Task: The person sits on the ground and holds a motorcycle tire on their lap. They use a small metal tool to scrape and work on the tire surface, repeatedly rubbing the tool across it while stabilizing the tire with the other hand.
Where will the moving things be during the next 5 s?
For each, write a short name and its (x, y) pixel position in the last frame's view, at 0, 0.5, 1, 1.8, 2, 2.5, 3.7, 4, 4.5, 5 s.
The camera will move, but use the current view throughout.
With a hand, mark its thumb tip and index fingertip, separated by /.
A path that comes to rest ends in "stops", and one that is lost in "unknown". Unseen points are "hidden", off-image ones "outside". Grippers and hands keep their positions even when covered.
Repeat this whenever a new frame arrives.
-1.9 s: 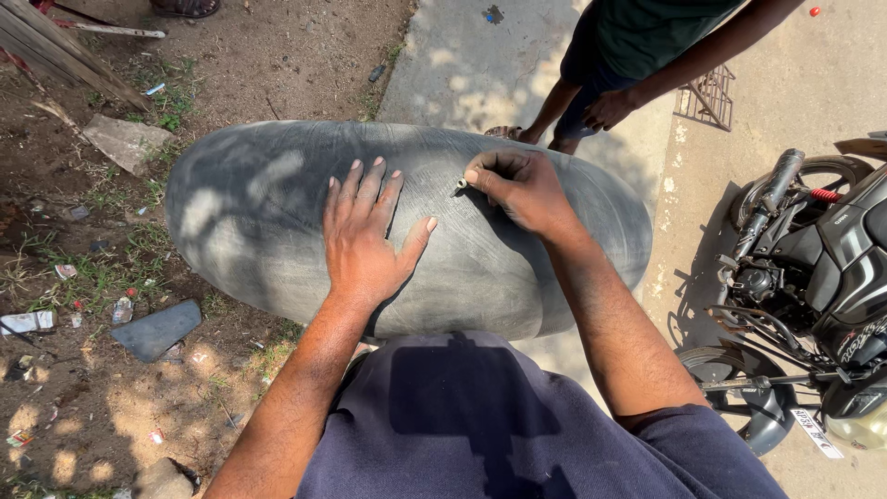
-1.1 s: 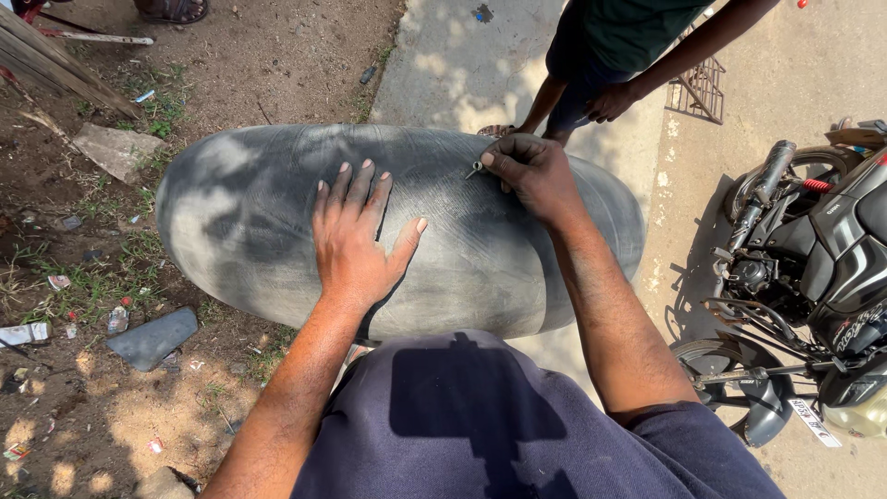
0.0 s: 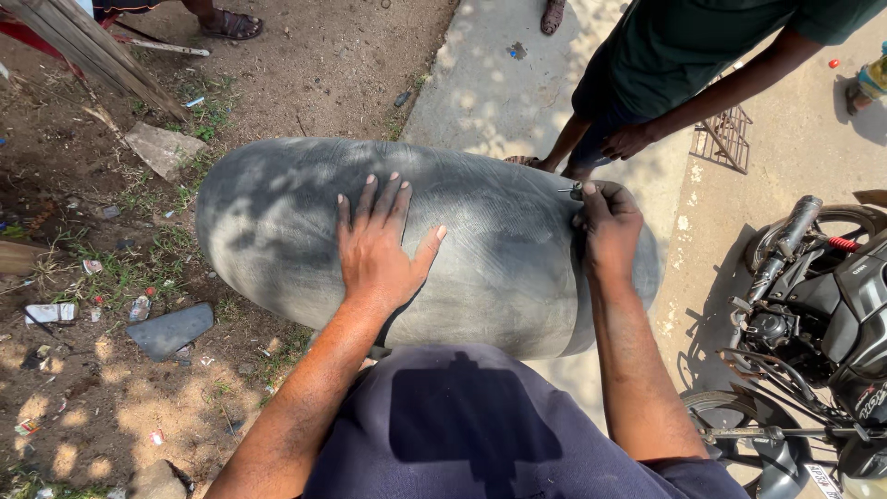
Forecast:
large gray rubber tire: (427, 247) (426, 247) (440, 246) (420, 240) (427, 242) (432, 246) (429, 244) (425, 245) (423, 244) (401, 242)
small metal scraping tool: (575, 190) (592, 189) (595, 189) (564, 185) (553, 200) (518, 203) (513, 202) (518, 200) (513, 205) (578, 191)
left hand: (447, 234)/(404, 184) (385, 148)/(340, 156) (377, 133)/(294, 89) (533, 299)/(535, 225) (505, 270)/(487, 199) (476, 239)/(431, 173) (482, 233)/(436, 168) (481, 235)/(434, 171) (479, 237)/(433, 173) (535, 279)/(539, 196)
right hand: (582, 178)/(581, 182) (604, 180)/(597, 184) (612, 180)/(606, 183) (580, 179)/(576, 177) (567, 194)/(562, 192) (528, 199)/(526, 203) (520, 196)/(519, 198) (519, 201)/(519, 200) (517, 209)/(516, 208) (596, 186)/(587, 188)

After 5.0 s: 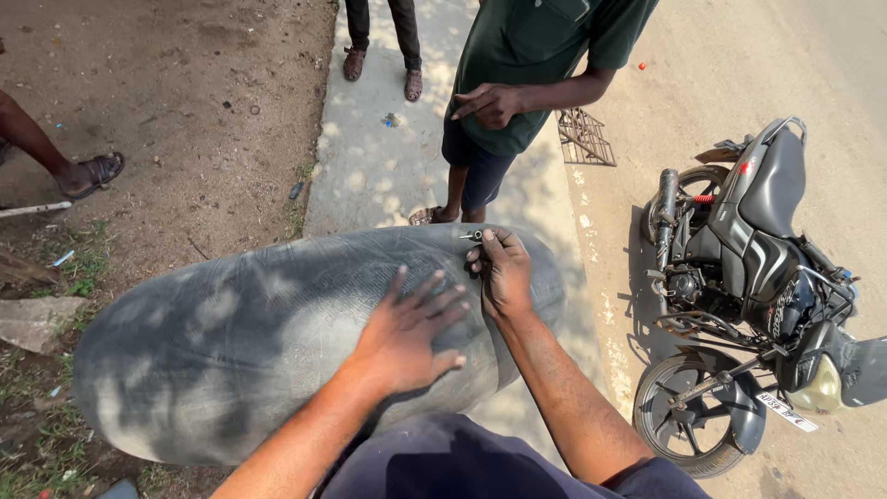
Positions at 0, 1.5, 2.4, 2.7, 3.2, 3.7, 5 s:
large gray rubber tire: (322, 341) (325, 324) (335, 267) (331, 305) (353, 335) (329, 324) (335, 318)
small metal scraping tool: (474, 236) (419, 247) (399, 198) (399, 237) (418, 263) (393, 267) (407, 237)
left hand: (462, 331)/(440, 252) (370, 316)/(295, 265) (403, 240)/(368, 215) (396, 294)/(366, 249) (418, 322)/(373, 289) (404, 311)/(342, 264) (400, 318)/(338, 264)
right hand: (487, 227)/(480, 231) (433, 236)/(431, 236) (406, 195)/(403, 191) (406, 232)/(402, 225) (424, 256)/(420, 251) (399, 258)/(401, 255) (412, 228)/(415, 229)

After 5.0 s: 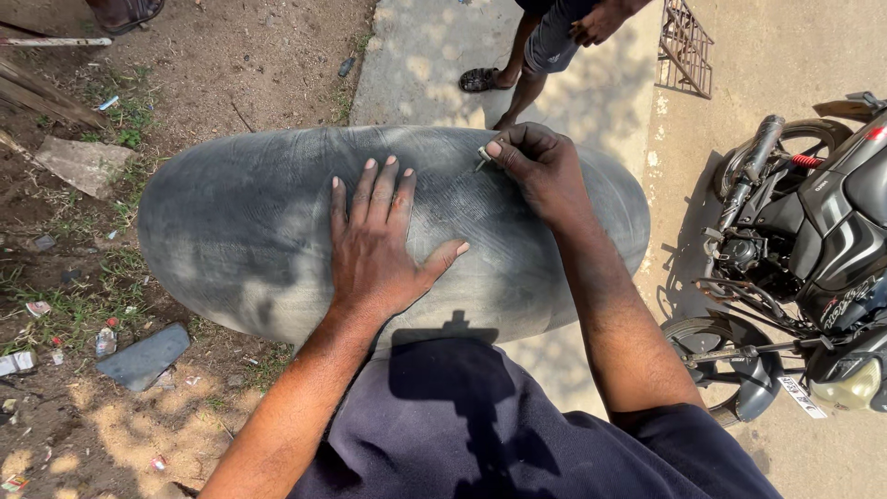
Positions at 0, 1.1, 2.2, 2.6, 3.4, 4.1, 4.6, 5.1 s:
small metal scraping tool: (484, 157) (462, 181) (483, 160) (474, 166) (453, 173) (462, 161) (472, 166) (482, 153)
right hand: (492, 147)/(495, 149) (467, 162)/(480, 171) (483, 152)/(492, 159) (480, 152)/(489, 157) (458, 154)/(474, 165) (455, 151)/(472, 160) (465, 161)/(487, 169) (474, 150)/(489, 158)

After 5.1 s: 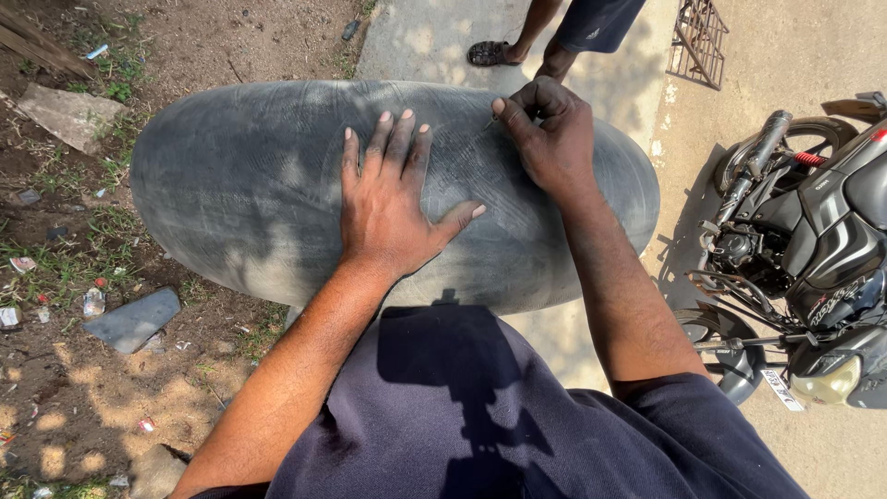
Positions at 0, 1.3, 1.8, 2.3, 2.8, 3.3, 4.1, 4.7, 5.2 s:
large gray rubber tire: (395, 197) (396, 199) (393, 198) (397, 199) (396, 200) (401, 201) (416, 193) stops
small metal scraping tool: (495, 118) (478, 131) (486, 137) (498, 125) (517, 108) (587, 121) (602, 136) (578, 194) (572, 168)
left hand: (480, 210)/(418, 130) (478, 211)/(418, 128) (478, 209)/(417, 127) (478, 208)/(416, 130) (472, 204)/(412, 127) (387, 80)/(341, 121) (539, 278)/(557, 215) (464, 174)/(413, 105) (443, 164)/(386, 106)
right hand: (487, 114)/(501, 124) (473, 122)/(492, 133) (481, 126)/(500, 139) (494, 113)/(508, 128) (521, 88)/(532, 106) (608, 106)/(599, 122) (629, 134)/(619, 135) (612, 196)/(601, 188) (820, 418)/(793, 410)

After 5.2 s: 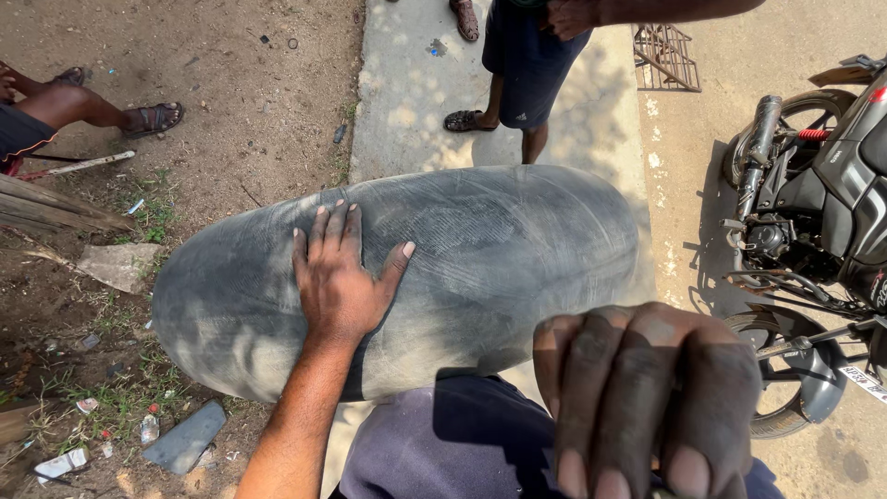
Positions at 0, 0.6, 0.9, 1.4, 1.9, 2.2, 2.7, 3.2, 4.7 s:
small metal scraping tool: (518, 231) (522, 206) (503, 205) (483, 200) (482, 194) (486, 189) (479, 195) (473, 190) (481, 180)
left hand: (409, 249)/(350, 212) (408, 245)/(351, 208) (407, 243)/(351, 208) (409, 242)/(349, 205) (409, 242)/(351, 206) (408, 240)/(349, 203) (409, 238)/(350, 204) (409, 236)/(349, 199) (408, 230)/(348, 197)
right hand: (700, 475)/(690, 467) (529, 204)/(529, 203) (508, 198)/(513, 199) (485, 188)/(496, 192) (483, 182)/(495, 189) (485, 175)/(499, 184) (477, 179)/(498, 189) (471, 172)/(490, 183) (477, 161)/(496, 175)

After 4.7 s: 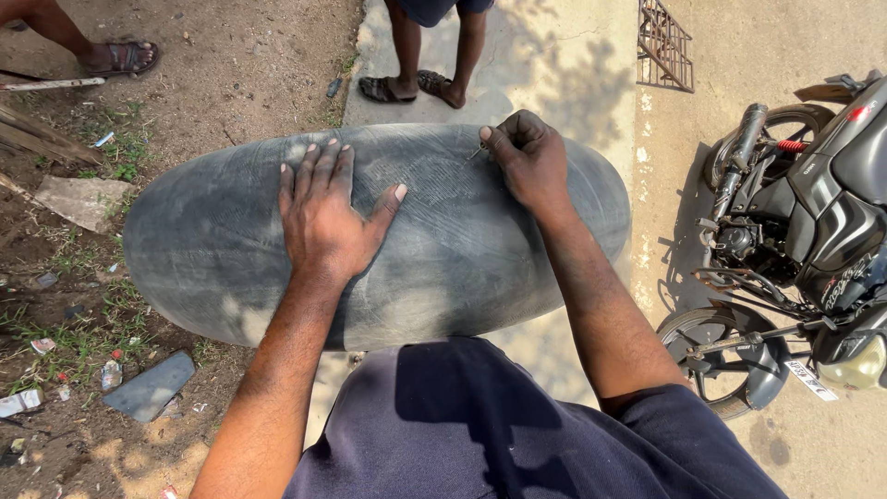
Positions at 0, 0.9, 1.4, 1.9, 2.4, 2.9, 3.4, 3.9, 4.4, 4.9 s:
small metal scraping tool: (481, 148) (461, 163) (480, 161) (483, 163) (493, 155) (492, 153) (493, 160) (497, 153) (494, 156) (569, 153)
left hand: (402, 191)/(341, 151) (396, 195)/(338, 153) (394, 196)/(335, 154) (393, 199)/(336, 155) (393, 198)/(334, 154) (387, 200)/(333, 156) (386, 198)/(332, 154) (389, 200)/(334, 156) (385, 199)/(329, 155) (504, 206)/(478, 137)
right hand: (479, 128)/(496, 145) (465, 141)/(481, 154) (484, 141)/(502, 158) (487, 143)/(503, 159) (494, 139)/(510, 156) (494, 138)/(510, 157) (495, 145)/(507, 162) (495, 135)/(511, 154) (491, 138)/(503, 157) (596, 129)/(587, 145)

